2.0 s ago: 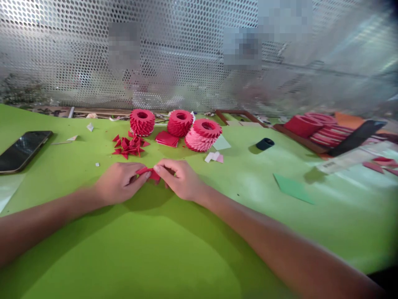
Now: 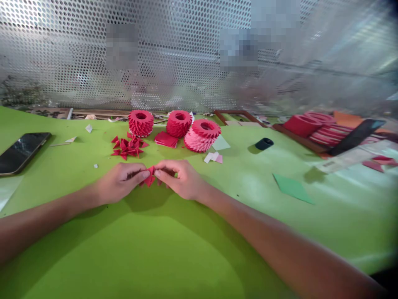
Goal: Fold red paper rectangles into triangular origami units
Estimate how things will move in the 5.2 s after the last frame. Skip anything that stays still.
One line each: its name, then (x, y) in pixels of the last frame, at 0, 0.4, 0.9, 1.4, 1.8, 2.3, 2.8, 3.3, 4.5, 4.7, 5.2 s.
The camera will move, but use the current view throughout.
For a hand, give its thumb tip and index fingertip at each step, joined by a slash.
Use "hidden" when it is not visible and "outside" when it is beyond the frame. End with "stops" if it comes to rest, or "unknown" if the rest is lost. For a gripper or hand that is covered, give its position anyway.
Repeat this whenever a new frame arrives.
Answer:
right hand: (153, 172)/(151, 176) (152, 178)/(154, 183) (153, 174)/(154, 179) (152, 183)/(153, 186) (150, 179)/(154, 188) (150, 178)/(154, 187) (151, 177)/(155, 185) (153, 172)/(153, 182) (151, 170)/(157, 179) (151, 174)/(154, 182) (149, 176)/(157, 184)

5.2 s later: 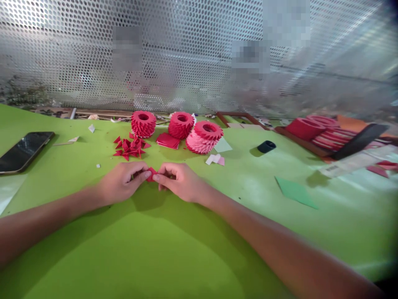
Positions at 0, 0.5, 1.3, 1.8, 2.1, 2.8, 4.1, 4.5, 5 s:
left hand: (149, 172)/(145, 181) (149, 170)/(144, 180) (150, 175)/(147, 184) (149, 180)/(149, 177) (149, 178)/(150, 179) (151, 174)/(151, 173) (152, 171)/(146, 181) stops
right hand: (151, 177)/(158, 185) (151, 175)/(159, 182) (152, 179)/(155, 188) (154, 175)/(155, 182) (153, 175)/(153, 182) (152, 178)/(156, 183) (154, 172)/(156, 182) (155, 179)/(153, 167) (155, 179)/(153, 178)

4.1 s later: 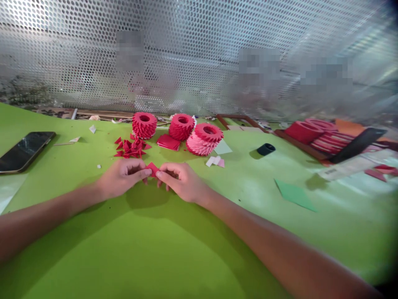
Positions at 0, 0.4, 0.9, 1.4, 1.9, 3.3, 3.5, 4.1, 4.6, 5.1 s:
left hand: (153, 172)/(147, 182) (151, 170)/(146, 180) (152, 172)/(147, 182) (151, 171)/(149, 180) (152, 171)/(149, 178) (153, 175)/(152, 182) (152, 176)/(151, 182) (152, 175)/(148, 184) (153, 175)/(147, 189) (152, 181)/(143, 189)
right hand: (155, 173)/(156, 183) (156, 180)/(154, 168) (156, 179)/(154, 178) (155, 175)/(156, 174) (155, 171)/(158, 163) (154, 174)/(152, 185) (154, 176)/(157, 187) (154, 177)/(158, 188) (151, 177)/(158, 188) (153, 174)/(158, 180)

